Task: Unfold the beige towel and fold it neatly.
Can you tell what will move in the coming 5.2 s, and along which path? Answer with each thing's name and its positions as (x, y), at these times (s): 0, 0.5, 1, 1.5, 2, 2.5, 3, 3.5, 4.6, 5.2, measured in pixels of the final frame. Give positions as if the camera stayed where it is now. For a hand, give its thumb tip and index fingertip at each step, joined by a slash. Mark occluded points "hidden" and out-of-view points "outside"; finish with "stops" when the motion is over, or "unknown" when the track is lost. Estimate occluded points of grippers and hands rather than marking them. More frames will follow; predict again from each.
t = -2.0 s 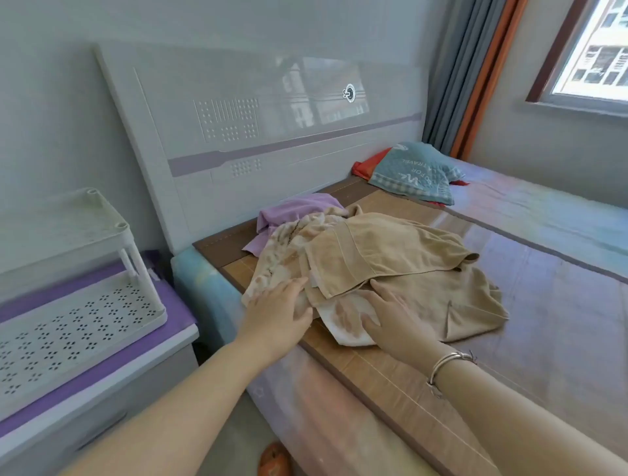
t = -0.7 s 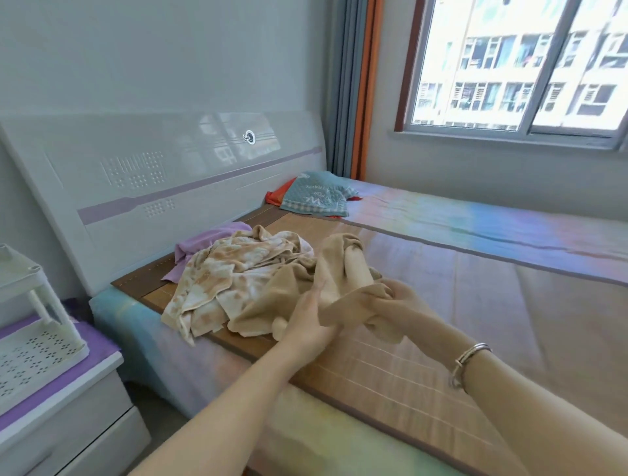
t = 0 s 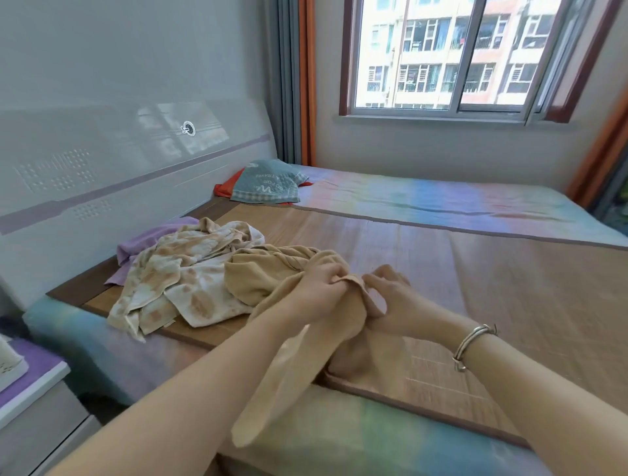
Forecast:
beige towel: (309, 319) (333, 291) (358, 292) (370, 283) (367, 285) (348, 297) (367, 325) (364, 313) (382, 303) (401, 310)
left hand: (353, 278)/(352, 287) (390, 318)/(385, 312) (451, 262)/(451, 267) (405, 341)/(416, 287) (397, 290)/(406, 290) (448, 315)/(451, 299) (396, 309)/(388, 296) (359, 259)/(363, 265) (378, 339)/(386, 339) (480, 321)/(477, 306)
right hand: (361, 320)/(356, 300) (440, 246)/(420, 239) (427, 301)/(426, 313) (490, 254)/(507, 261) (502, 249)/(516, 249) (459, 319)/(446, 311) (471, 326)/(460, 309) (455, 279)/(444, 283) (510, 378)/(494, 360) (504, 349)/(510, 334)

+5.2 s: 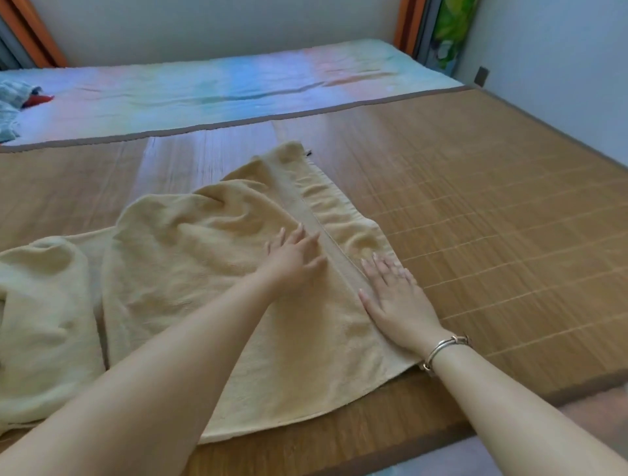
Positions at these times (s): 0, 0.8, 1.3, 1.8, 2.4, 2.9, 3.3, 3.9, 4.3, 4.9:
beige towel: (211, 285) (385, 224) (383, 241) (304, 256) (273, 283) (252, 308) (234, 319) (207, 338) (49, 132) (154, 289)
left hand: (324, 254)/(317, 229) (525, 234)/(501, 194) (377, 256)/(371, 225) (150, 321)/(158, 328) (105, 405)/(117, 378) (87, 401)/(64, 347) (31, 372)/(57, 343) outside outside outside
right hand: (362, 286)/(366, 254) (551, 245)/(539, 220) (474, 253)/(461, 228) (203, 327)/(214, 295) (221, 333)/(218, 347) (157, 365)/(148, 356) (89, 401)/(128, 334) (170, 259)/(173, 266) (123, 121)/(80, 74) (203, 384)/(211, 365)

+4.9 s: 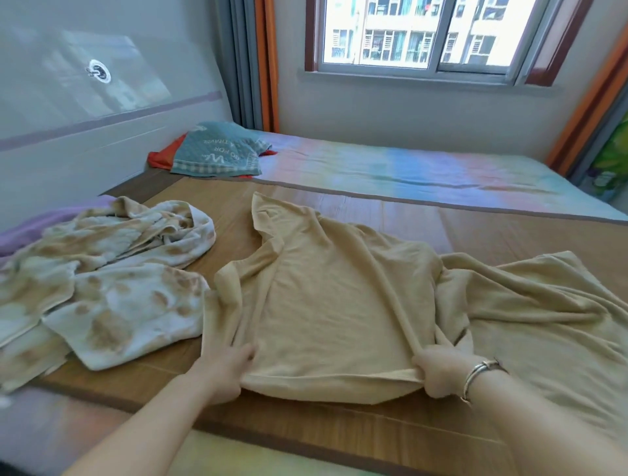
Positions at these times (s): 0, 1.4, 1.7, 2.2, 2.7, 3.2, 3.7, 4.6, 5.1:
beige towel: (412, 304) (274, 294) (302, 294) (337, 303) (393, 311) (441, 325) (495, 307) outside (506, 319)
left hand: (236, 381)/(256, 364) (132, 294)/(132, 287) (183, 346)/(180, 312) (223, 364)/(213, 333) (430, 397)/(429, 362) (519, 385)/(519, 356) (611, 356)/(616, 340) outside (465, 257)/(460, 257)
right hand: (424, 381)/(418, 372) (159, 307)/(173, 286) (239, 318)/(253, 295) (335, 356)/(351, 322) (539, 415)/(542, 383) outside outside outside (560, 272)/(547, 261)

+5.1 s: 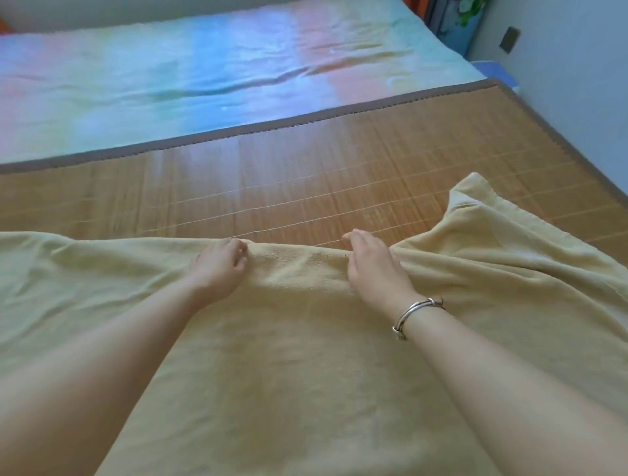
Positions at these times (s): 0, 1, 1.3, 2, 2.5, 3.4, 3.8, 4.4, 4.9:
beige towel: (294, 348) (314, 351) (305, 336) (315, 280) (359, 265) (456, 244) (447, 246) (434, 235) (430, 255)
left hand: (243, 255)/(246, 248) (280, 255)/(257, 276) (287, 261)/(276, 268) (267, 194)/(267, 191) (362, 189)/(369, 167) (454, 163)/(445, 170) (459, 189)/(458, 193) (450, 178)/(452, 149) (450, 187)/(444, 162)
right hand: (355, 253)/(345, 231) (394, 279)/(393, 270) (381, 215)/(388, 214) (389, 173)/(384, 173) (473, 178)/(479, 172) (527, 150)/(545, 161) (547, 176)/(549, 155) (506, 173)/(503, 151) (490, 194)/(498, 167)

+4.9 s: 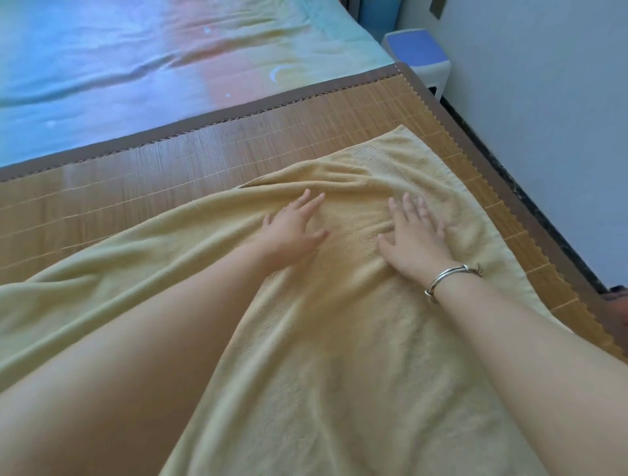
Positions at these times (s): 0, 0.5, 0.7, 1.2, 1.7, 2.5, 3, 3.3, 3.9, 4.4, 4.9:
beige towel: (304, 324) (115, 403) (30, 446) outside outside outside outside outside outside outside outside
left hand: (323, 232)/(318, 195) outside outside outside outside outside outside outside outside outside outside
right hand: (376, 234)/(387, 196) (112, 316)/(108, 284) outside outside outside outside outside outside outside outside outside

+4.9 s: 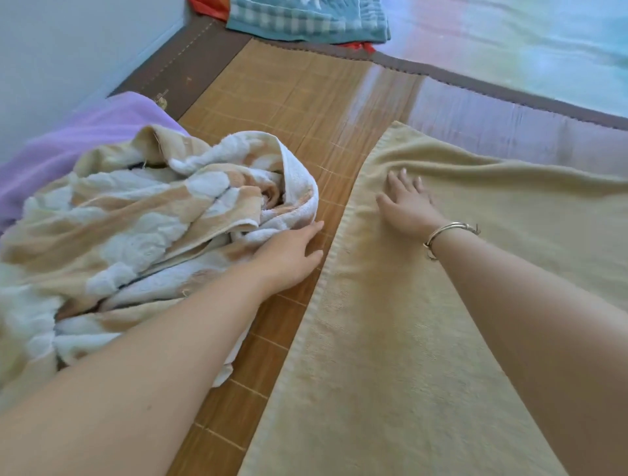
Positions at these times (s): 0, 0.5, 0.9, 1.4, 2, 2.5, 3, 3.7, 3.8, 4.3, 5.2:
beige towel: (442, 314) (446, 316) (514, 374) outside hidden hidden hidden hidden hidden hidden hidden
left hand: (323, 247)/(323, 215) (331, 289)/(306, 276) (364, 329)/(340, 310) unknown
right hand: (382, 196)/(392, 175) (363, 223)/(340, 212) (461, 204)/(435, 195) unknown

